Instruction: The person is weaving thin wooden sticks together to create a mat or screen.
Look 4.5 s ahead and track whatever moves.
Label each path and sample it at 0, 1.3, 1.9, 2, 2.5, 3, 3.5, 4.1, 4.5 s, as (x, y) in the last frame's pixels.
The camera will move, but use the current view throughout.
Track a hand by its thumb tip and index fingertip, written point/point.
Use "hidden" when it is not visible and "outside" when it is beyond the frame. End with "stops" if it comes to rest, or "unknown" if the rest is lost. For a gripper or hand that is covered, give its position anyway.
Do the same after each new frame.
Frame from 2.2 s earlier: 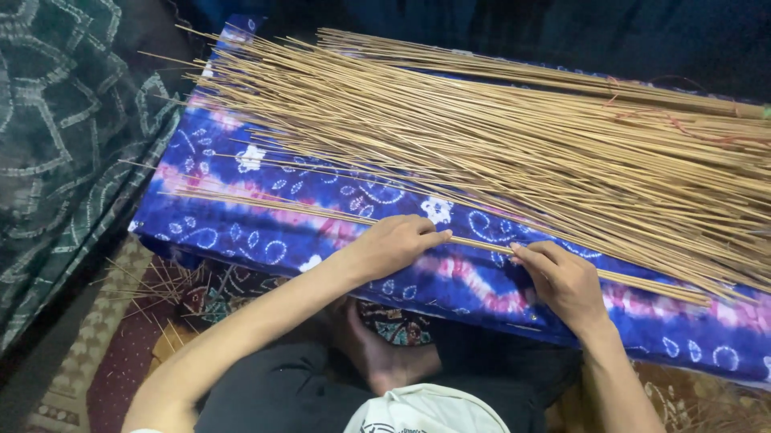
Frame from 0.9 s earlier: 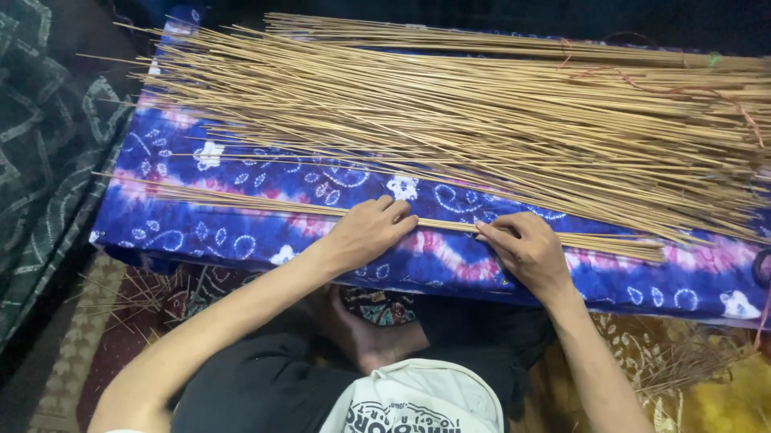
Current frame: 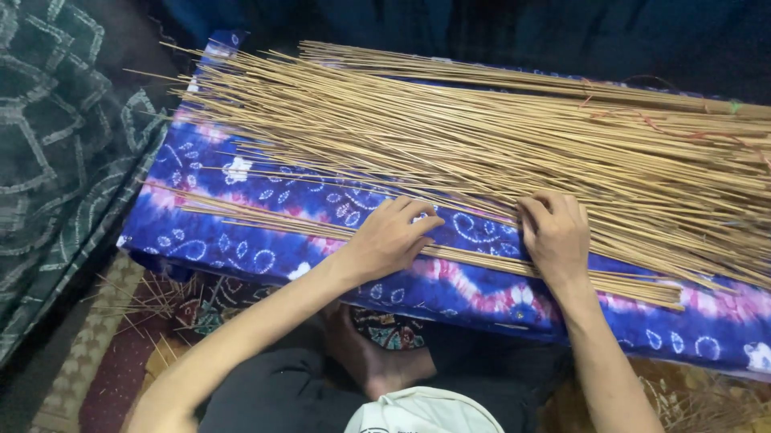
left hand: (428, 241)/(441, 220) (410, 207)/(423, 203) (431, 230)/(451, 222) (420, 224)/(440, 214) (416, 221)/(436, 214) (431, 224)/(430, 222) (429, 229)/(418, 232) (418, 222)/(419, 224) (413, 221)/(413, 220)
right hand: (519, 204)/(520, 199) (517, 220)/(507, 211) (485, 237)/(477, 229) (507, 230)/(502, 224) (495, 229)/(488, 223) (473, 233)/(468, 226) (474, 232)/(466, 229) (491, 239)/(480, 230) (494, 238)/(483, 232)

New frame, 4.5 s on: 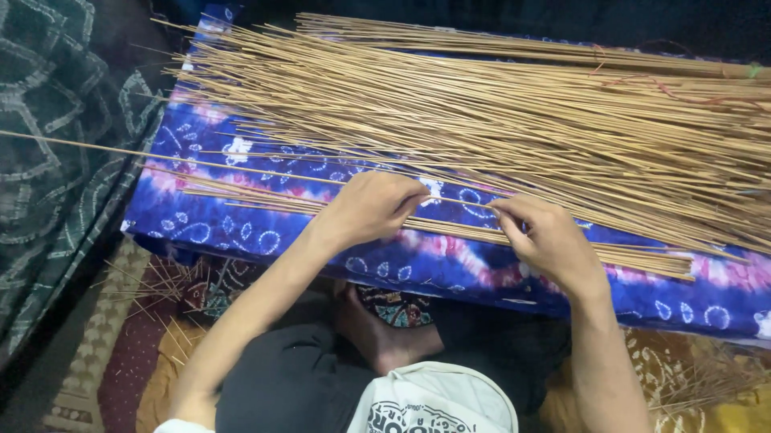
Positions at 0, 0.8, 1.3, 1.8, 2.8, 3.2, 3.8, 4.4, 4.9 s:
single long thin wooden stick: (341, 184) (341, 188) (365, 197) (421, 195) (483, 210) (488, 209) (488, 213) (485, 207) (481, 207)
left hand: (417, 202)/(416, 201) (419, 204)/(414, 210) (429, 208)/(431, 213) (411, 196)/(408, 203) (432, 208)/(421, 214) (430, 205)/(438, 201) (431, 208)/(437, 207) (429, 200)/(428, 201) (430, 204)/(432, 202)
right hand: (501, 217)/(489, 211) (489, 219)/(477, 216) (473, 220)/(460, 214) (493, 213)/(481, 208) (472, 216)/(465, 209) (468, 212)/(462, 206) (467, 214)/(456, 209) (467, 207)/(460, 202) (459, 209)/(454, 207)

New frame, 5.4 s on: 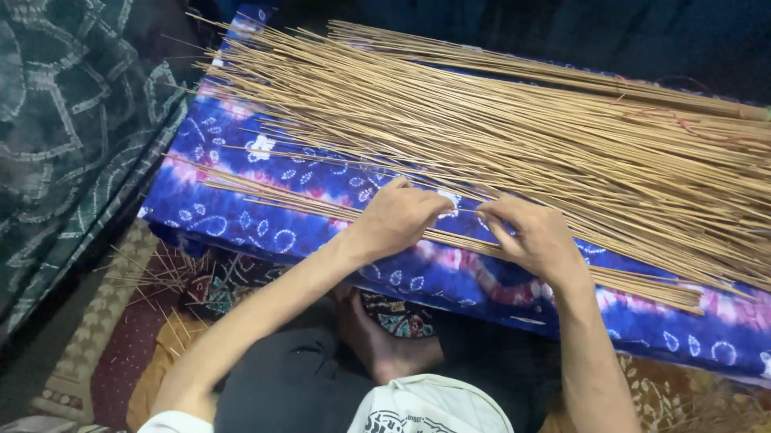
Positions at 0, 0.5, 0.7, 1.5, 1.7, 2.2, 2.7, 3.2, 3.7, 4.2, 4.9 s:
single long thin wooden stick: (494, 215) (503, 210) (503, 205) (506, 204) (496, 213) (474, 198) (424, 202) (399, 194) (357, 178) (339, 183) (333, 180)
left hand: (441, 210)/(448, 208) (452, 210)/(462, 180) (434, 186)/(447, 182) (421, 171)/(436, 169) (453, 202)/(467, 201) (435, 184)/(449, 184) (462, 206)/(474, 209) (453, 200)/(467, 201) (462, 203)/(474, 206) (466, 205)/(479, 205) (468, 210)/(481, 209)
right hand: (491, 221)/(480, 217) (483, 212)/(473, 205) (486, 212)/(477, 202) (512, 209)/(503, 197) (483, 217)/(475, 205) (514, 212)/(505, 197) (486, 225)/(480, 213) (504, 221)/(494, 207) (493, 226)/(485, 212) (502, 218)/(493, 204) (493, 224)/(486, 212)

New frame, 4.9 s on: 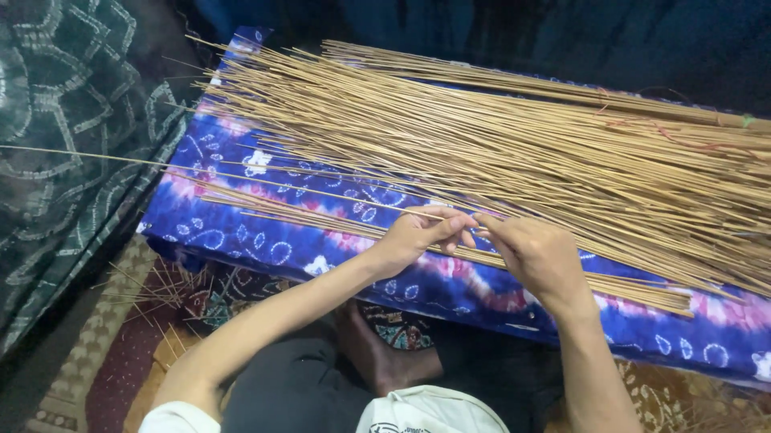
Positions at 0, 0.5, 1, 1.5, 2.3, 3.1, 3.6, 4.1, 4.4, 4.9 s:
single long thin wooden stick: (331, 195) (302, 180) (275, 168) (267, 173) (305, 216) (294, 206) (303, 205) (311, 204) (321, 208) (350, 204)
left hand: (463, 222)/(475, 221) (450, 212)/(465, 214) (474, 228)/(485, 230) (486, 226)/(496, 223) (493, 231)/(491, 232) (484, 230)/(484, 226) (479, 230)/(480, 228) (476, 228)/(477, 225) (470, 227)/(477, 224) (444, 220)/(451, 213)
right hand: (487, 235)/(480, 223) (520, 243)/(511, 217) (493, 244)/(485, 243) (508, 233)/(498, 232) (506, 228)/(502, 220) (515, 232)/(508, 230) (503, 240)/(503, 239) (509, 236)/(513, 243) (503, 238)/(497, 230) (529, 234)/(513, 225)

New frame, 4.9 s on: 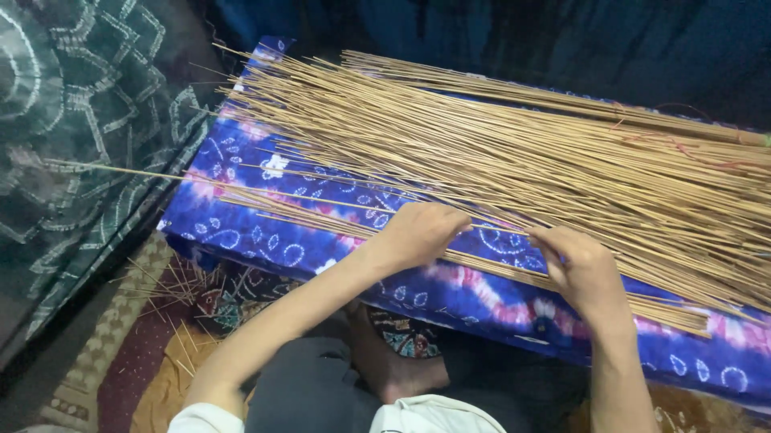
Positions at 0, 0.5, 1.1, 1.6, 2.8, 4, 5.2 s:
single long thin wooden stick: (367, 208) (373, 213) (398, 218) (421, 223) (503, 246) (563, 262) (567, 266)
left hand: (459, 228)/(466, 222) (465, 232)/(468, 229) (459, 234)/(466, 225) (458, 235)/(463, 229) (448, 234)/(457, 235) (444, 227)/(452, 229) (424, 226)/(430, 226)
right hand: (544, 246)/(528, 236) (507, 245)/(501, 238) (516, 248)/(509, 232) (521, 251)/(516, 237) (501, 251)/(494, 244) (496, 249)/(488, 242) (486, 243)/(474, 236)

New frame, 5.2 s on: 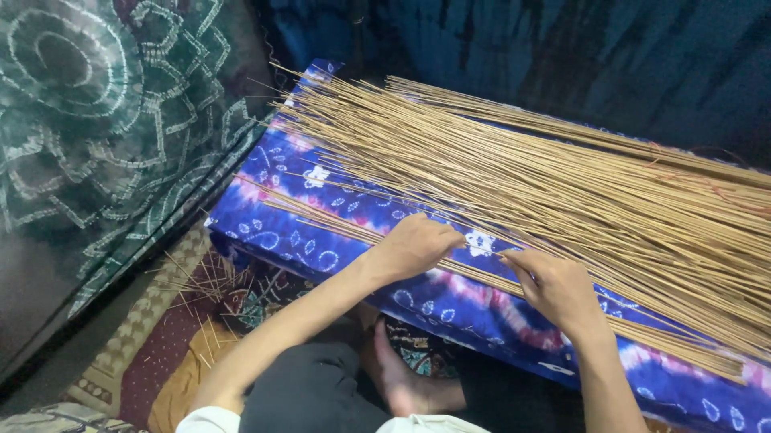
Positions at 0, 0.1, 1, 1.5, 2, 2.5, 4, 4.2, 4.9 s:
small bundle of thin wooden sticks: (479, 275) (479, 275) (479, 275) (479, 275) (479, 275) (479, 275) (479, 279) (483, 276) (490, 264)
single long thin wooden stick: (596, 295) (596, 295) (596, 299) (585, 281) (550, 268) (527, 252) (513, 299) (512, 296) (446, 256)
left hand: (453, 243)/(459, 243) (458, 245)/(462, 244) (461, 246)/(463, 245) (432, 227)/(436, 226) (440, 240)/(443, 232) (415, 218)/(418, 217) (449, 282)/(461, 260) (457, 278)/(461, 259) (475, 267)/(447, 256)
right hand: (513, 265)/(502, 257) (508, 264)/(497, 256) (505, 266)/(494, 260) (513, 255)/(501, 249) (488, 256)/(476, 243) (511, 256)/(498, 243) (496, 289)/(499, 282) (497, 287)/(506, 284) (535, 285)/(545, 291)

